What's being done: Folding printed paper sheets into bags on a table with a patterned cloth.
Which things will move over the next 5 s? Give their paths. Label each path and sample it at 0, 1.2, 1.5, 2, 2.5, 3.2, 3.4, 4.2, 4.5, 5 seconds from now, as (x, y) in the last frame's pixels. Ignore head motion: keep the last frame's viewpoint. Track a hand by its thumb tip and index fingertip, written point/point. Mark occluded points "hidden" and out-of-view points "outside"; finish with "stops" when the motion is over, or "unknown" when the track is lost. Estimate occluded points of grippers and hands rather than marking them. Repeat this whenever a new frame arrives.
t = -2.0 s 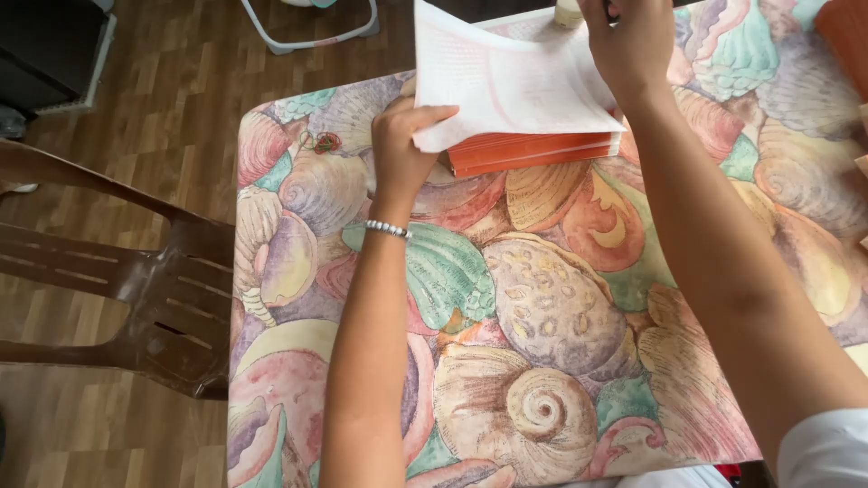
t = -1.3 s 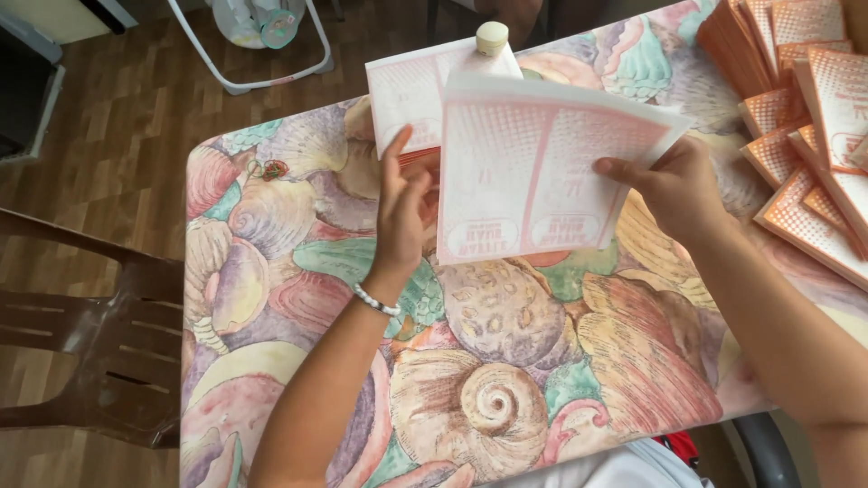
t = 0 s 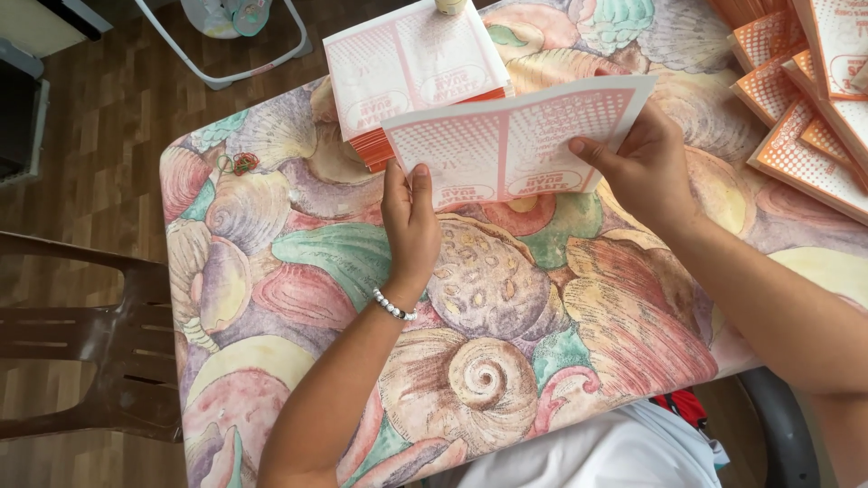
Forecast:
white and orange printed Waffle Haus paper sheet: (509, 146) (472, 157) (467, 186) (555, 300) (551, 278) (549, 273) (549, 276) stops
left hand: (419, 168)/(420, 192) (427, 176)/(423, 154) (432, 197)/(436, 213) (426, 263)/(428, 251) (459, 229)/(465, 224) (457, 226)/(461, 226) (458, 225)/(471, 217) (475, 230)/(453, 251) (474, 240)/(463, 241) (483, 264)/(495, 226)
right hand: (575, 142)/(588, 100) (460, 152)/(476, 70) (463, 137)/(496, 143) (504, 220)/(509, 220) (506, 219)/(502, 217) (523, 213)/(528, 223) (527, 227)/(502, 218) (528, 233)/(492, 221) (526, 234)/(489, 225) (526, 236)/(518, 229)

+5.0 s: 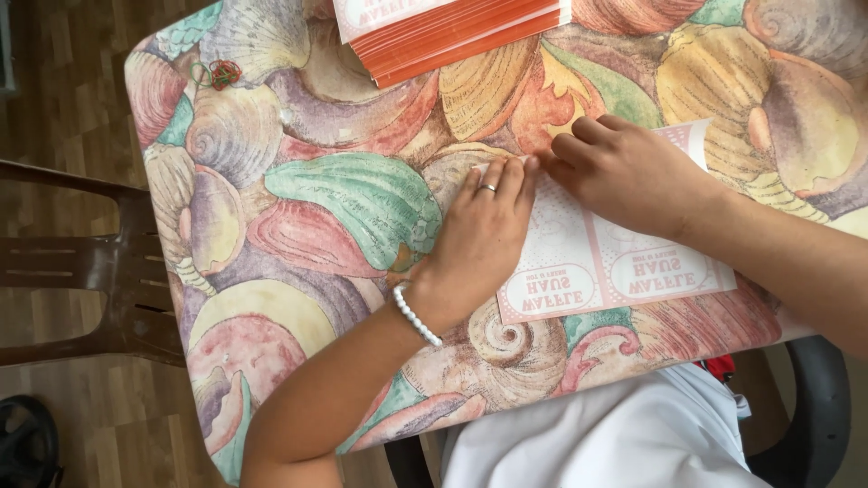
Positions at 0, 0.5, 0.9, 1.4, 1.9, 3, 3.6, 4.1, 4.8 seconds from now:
white and orange printed Waffle Haus paper sheet: (597, 228) (599, 228) (597, 232) (598, 227) (597, 228) (598, 228) (595, 223) (593, 221) (734, 105)
left hand: (514, 204)/(532, 158) (507, 211)/(525, 158) (507, 195)/(534, 153) (508, 196)/(552, 155) (506, 195)/(549, 154) (538, 187)/(588, 138) (510, 187)/(535, 151) (635, 185)/(607, 118) (623, 109)/(559, 125)
right hand: (568, 171)/(558, 162) (575, 159)/(591, 168) (572, 161)/(589, 172) (624, 155)/(612, 148) (655, 136)/(672, 154) (689, 113)/(663, 105) (604, 161)/(587, 159) (693, 137)/(686, 140) outside

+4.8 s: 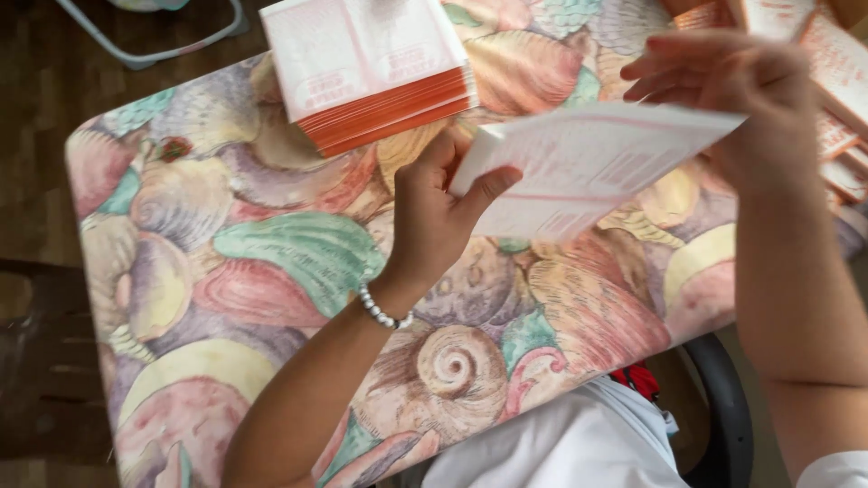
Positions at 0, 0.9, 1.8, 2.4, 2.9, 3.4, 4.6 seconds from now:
white and orange printed Waffle Haus paper sheet: (583, 165) (496, 227) (475, 279) (475, 287) stops
left hand: (515, 171)/(474, 183) (479, 248)/(462, 247) (410, 260)/(390, 222) (408, 264)/(385, 222) (412, 266)/(392, 223) (411, 266)/(394, 223) (411, 263)/(410, 201)
right hand: (729, 64)/(654, 49) (427, 136)/(424, 139) (403, 214)/(399, 212) (419, 223)/(423, 227) (418, 225)/(427, 227) (423, 222)/(434, 235) (456, 212)/(453, 222)

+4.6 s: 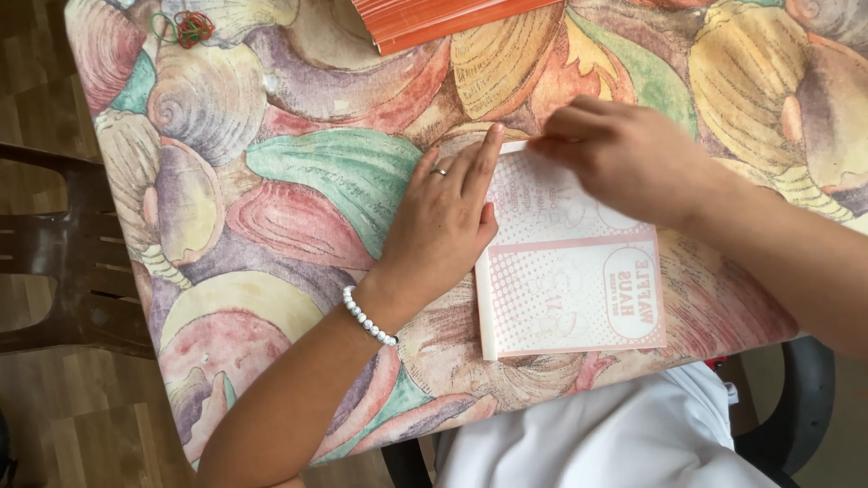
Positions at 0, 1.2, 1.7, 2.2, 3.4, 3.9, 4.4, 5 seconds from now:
white and orange printed Waffle Haus paper sheet: (567, 247) (576, 245) (578, 245) (578, 245) (567, 249) (567, 244) (604, 109) (613, 141)
left hand: (485, 206)/(501, 126) (495, 195)/(520, 141) (499, 194)/(531, 131) (503, 196)/(533, 139) (486, 189)/(506, 158) (509, 154)/(496, 148) (498, 125)/(490, 79) (466, 94)/(493, 92)
right hand: (555, 146)/(547, 158) (641, 150)/(586, 136) (653, 146)/(576, 114) (637, 155)/(576, 134) (619, 173)/(618, 176) (633, 128)/(619, 129) (652, 98)/(652, 71) (694, 89)/(681, 85)

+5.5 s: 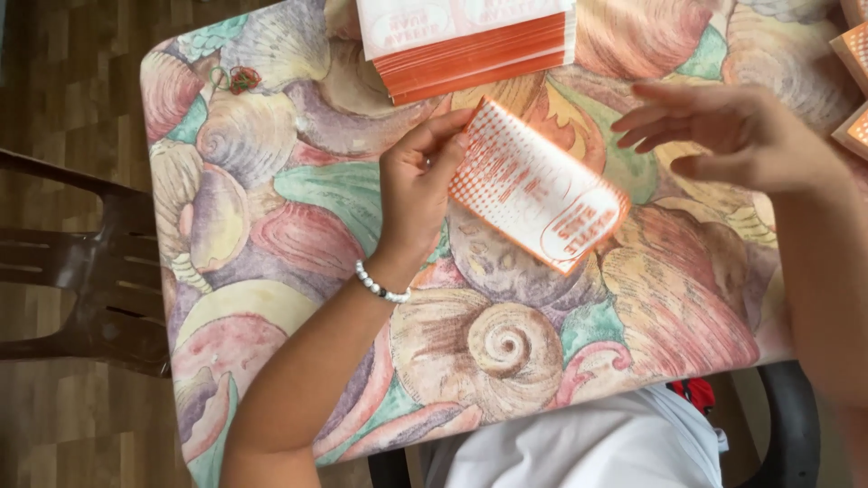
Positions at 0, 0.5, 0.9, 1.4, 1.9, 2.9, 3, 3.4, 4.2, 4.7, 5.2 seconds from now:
white and orange printed Waffle Haus paper sheet: (536, 187) (573, 195) (595, 185) (590, 193) (550, 220) (568, 194) (569, 199) (594, 239) (569, 171) (596, 182) (594, 184)
left hand: (467, 138)/(469, 113) (551, 202)/(511, 112) (534, 195)/(534, 175) (526, 190)/(526, 166) (515, 184)/(519, 165) (499, 168)/(501, 149) (499, 166)/(498, 149) (517, 201)/(519, 191) (487, 187)/(488, 173) (507, 176)/(522, 158) (527, 210)/(534, 161)
right hand: (673, 171)/(634, 91) (595, 206)/(603, 190) (603, 194)/(617, 177) (591, 211)/(602, 187) (603, 226)/(609, 189) (629, 156)/(637, 140) (641, 162)/(654, 136) (685, 192)/(707, 164) (515, 205)/(522, 207) (542, 225)/(561, 231) (566, 236)/(546, 234)

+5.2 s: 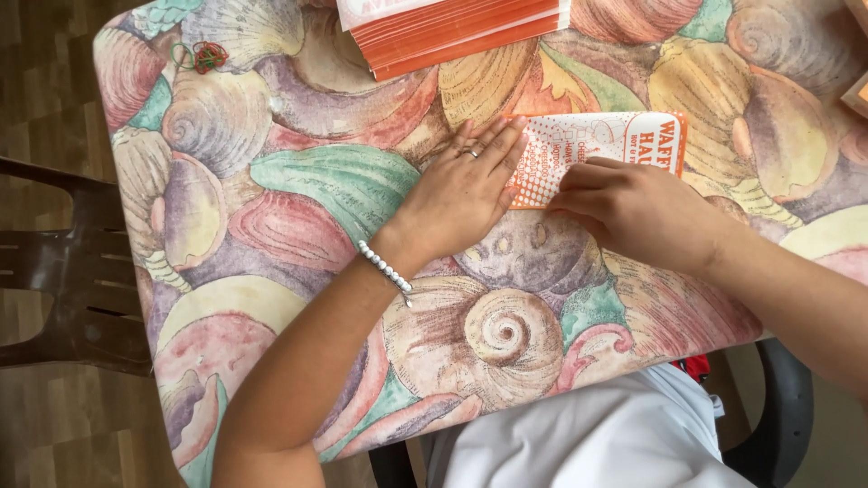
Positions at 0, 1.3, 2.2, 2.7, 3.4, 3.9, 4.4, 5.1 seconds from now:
white and orange printed Waffle Haus paper sheet: (594, 159) (590, 164) (591, 158) (591, 163) (637, 176) (642, 119) (742, 106) hidden
left hand: (523, 189)/(529, 136) (508, 202)/(531, 131) (524, 203)/(534, 131) (513, 176)/(535, 130) (568, 121)/(567, 118) (566, 81)/(551, 89) (435, 79)/(476, 97) (365, 11)/(368, 0)
right hand: (565, 216)/(544, 214) (553, 140)/(551, 130) (624, 227)/(613, 215) (648, 145)/(621, 129) (661, 116)/(685, 68) (822, 59)/(821, 76) (811, 25)/(796, 45) (404, 38)/outside

